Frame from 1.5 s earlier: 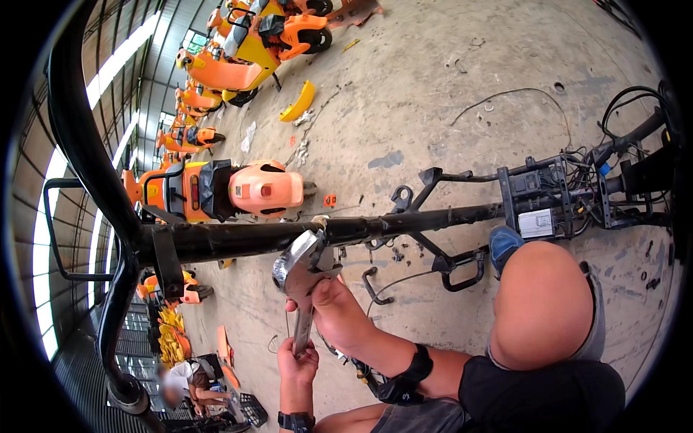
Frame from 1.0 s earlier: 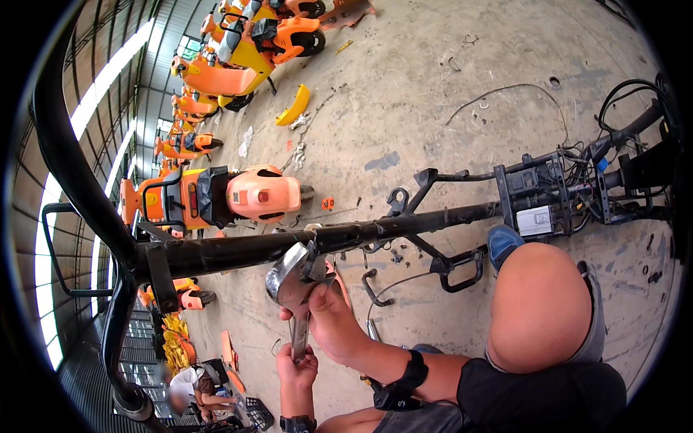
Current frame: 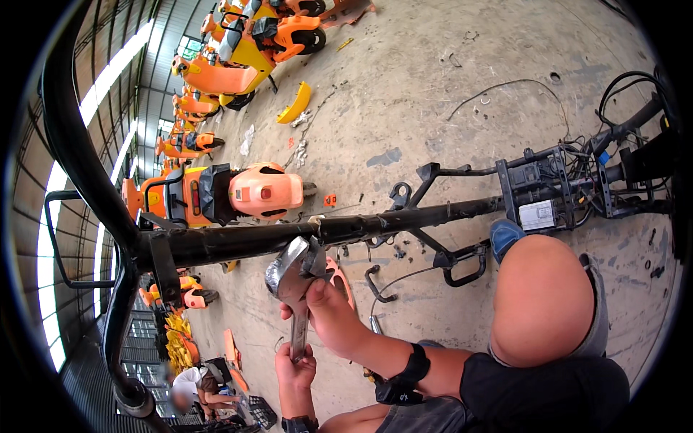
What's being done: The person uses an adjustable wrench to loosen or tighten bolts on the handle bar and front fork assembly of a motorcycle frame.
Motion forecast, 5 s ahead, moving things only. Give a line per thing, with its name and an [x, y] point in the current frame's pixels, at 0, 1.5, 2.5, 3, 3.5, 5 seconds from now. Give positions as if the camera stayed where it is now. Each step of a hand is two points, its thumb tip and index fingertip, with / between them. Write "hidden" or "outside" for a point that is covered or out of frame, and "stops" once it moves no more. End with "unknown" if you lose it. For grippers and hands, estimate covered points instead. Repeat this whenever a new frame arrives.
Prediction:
large silver adjustable wrench: [299, 300] [301, 295] [314, 299] [307, 305] [316, 298] [312, 305]
left hand: [290, 342]/[296, 341] [285, 340]/[294, 339] [266, 345]/[270, 334] [266, 344]/[270, 338] [275, 338]/[280, 327] [256, 362]/[256, 359]
right hand: [314, 288]/[287, 291] [323, 282]/[295, 291] [340, 261]/[317, 257] [331, 265]/[308, 255] [341, 259]/[315, 259] [330, 283]/[296, 284]

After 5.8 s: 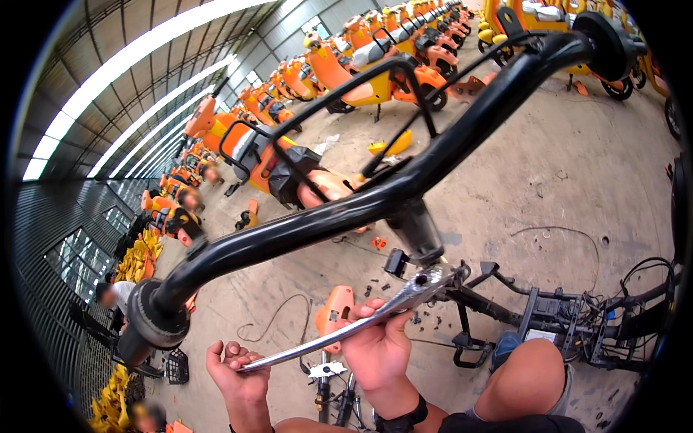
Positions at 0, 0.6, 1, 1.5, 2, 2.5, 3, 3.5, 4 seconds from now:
large silver adjustable wrench: [360, 325] [340, 335] [345, 334] [342, 341] [357, 335] [365, 345] [365, 353] [376, 360] [374, 363]
black scooter handlebar with stem: [401, 191] [401, 191] [401, 191] [401, 191] [430, 200] [384, 233] [366, 218] [359, 230] [352, 218]
left hand: [219, 341]/[230, 354] [229, 340]/[241, 350] [236, 341]/[246, 350] [147, 370]/[145, 356] [115, 333]/[146, 326] [101, 367]/[126, 341] [118, 397]/[146, 386] [133, 426]/[156, 409] [138, 426]/[160, 422]
right hand: [414, 311]/[379, 302] [398, 316]/[366, 299] [305, 339]/[300, 359] [294, 345]/[293, 367] [295, 355]/[290, 374] [272, 372]/[281, 391] [275, 388]/[287, 409] [290, 411]/outside [292, 415]/outside

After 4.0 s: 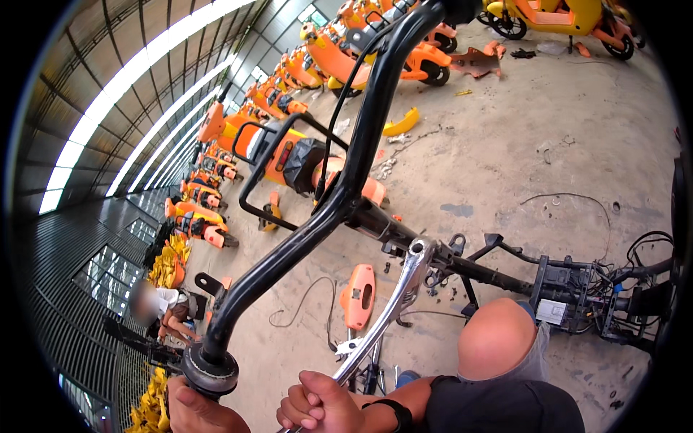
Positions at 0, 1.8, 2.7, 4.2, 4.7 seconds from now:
large silver adjustable wrench: [379, 327] [439, 320] [410, 315] [381, 303] [381, 303]
black scooter handlebar with stem: [342, 202] [371, 185] [353, 191] stops
left hand: [178, 387]/[198, 388] [175, 320]/[175, 304] [408, 405]/[413, 400] [370, 360]/[371, 364] [371, 362]/[370, 367]
right hand: [309, 374]/[316, 401] [367, 352]/[374, 371] [400, 351]/[391, 314] [413, 298]/[374, 305] [411, 300]/[376, 307]

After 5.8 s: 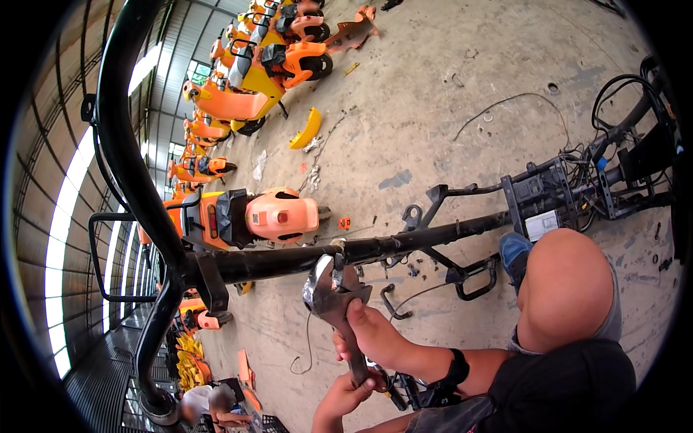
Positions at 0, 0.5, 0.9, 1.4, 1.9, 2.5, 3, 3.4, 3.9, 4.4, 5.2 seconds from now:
large silver adjustable wrench: [342, 323] [331, 320] [331, 317] [332, 315] [333, 315] [332, 315] [319, 317] [327, 313] [326, 313] [324, 317] [322, 319]
left hand: [375, 382]/[380, 380] [342, 368]/[344, 364] [337, 360]/[338, 360] [343, 360]/[344, 357] [342, 360]/[346, 359] [341, 363]/[343, 363] [315, 366]/[309, 364] [327, 362]/[326, 363] [327, 362]/[324, 363] [316, 373]/[310, 372] [315, 374]/[307, 370]
right hand: [357, 301]/[335, 332] [343, 311]/[321, 330] [350, 301]/[318, 314] [347, 303]/[319, 315] [352, 297]/[319, 314] [348, 302]/[319, 318] [338, 308]/[314, 325] [346, 301]/[320, 316] [346, 304]/[320, 313] [343, 309]/[311, 318] [343, 306]/[312, 313]

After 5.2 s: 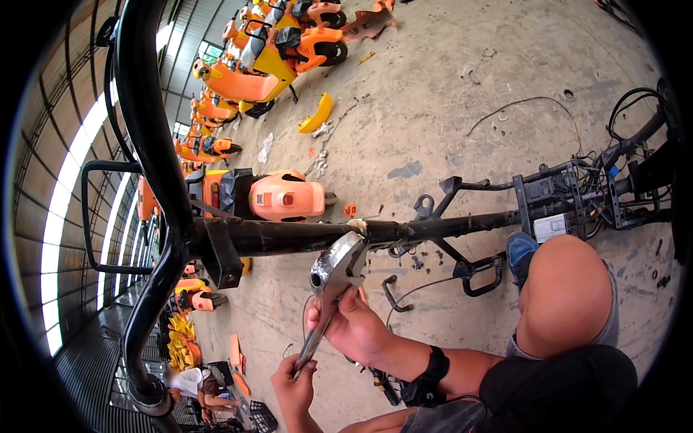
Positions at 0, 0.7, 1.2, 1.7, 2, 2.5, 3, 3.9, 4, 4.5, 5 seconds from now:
large silver adjustable wrench: [327, 305] [317, 318] [322, 310] [322, 325] [319, 325] [315, 324] [286, 358] [321, 313] [322, 310] [317, 313] [311, 337]
left hand: [314, 362]/[306, 359] [241, 388]/[266, 378] [254, 371]/[265, 380] [241, 380]/[260, 400] [247, 377]/[267, 394] [247, 371]/[267, 391] [248, 365]/[269, 382] [246, 374]/[264, 381] [251, 376]/[265, 375] [258, 380]/[265, 377] [271, 383]/[290, 387]
right hand: [356, 292]/[320, 298] [347, 297]/[315, 303] [349, 296]/[320, 304] [358, 283]/[323, 295] [362, 285]/[326, 287] [347, 329]/[345, 326] [304, 422]/[281, 417] [314, 350]/[297, 347] [320, 351]/[299, 344] [304, 346]/[294, 342] [306, 367]/[290, 360]

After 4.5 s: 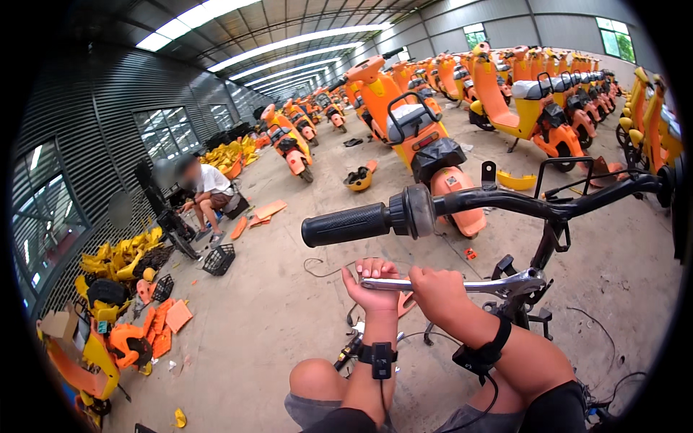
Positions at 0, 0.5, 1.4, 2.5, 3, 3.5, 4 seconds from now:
large silver adjustable wrench: [457, 287] [466, 296] [430, 270] [492, 286] [491, 289] [481, 286] [469, 290]
black scooter handlebar with stem: [560, 212] [560, 212] [533, 206] [561, 215] [560, 216] [561, 212] [549, 211]
left hand: [345, 268]/[362, 274] [357, 281]/[375, 301] [357, 239]/[350, 230] [344, 229]/[343, 227] [347, 229]/[345, 227] [357, 230]/[345, 237] [366, 238]/[353, 245]
right hand: [420, 292]/[420, 283] [419, 304]/[420, 291] [317, 272]/[333, 242] [305, 262]/[317, 245] [305, 257]/[316, 243] [292, 255]/[298, 247] [286, 287]/[300, 257]

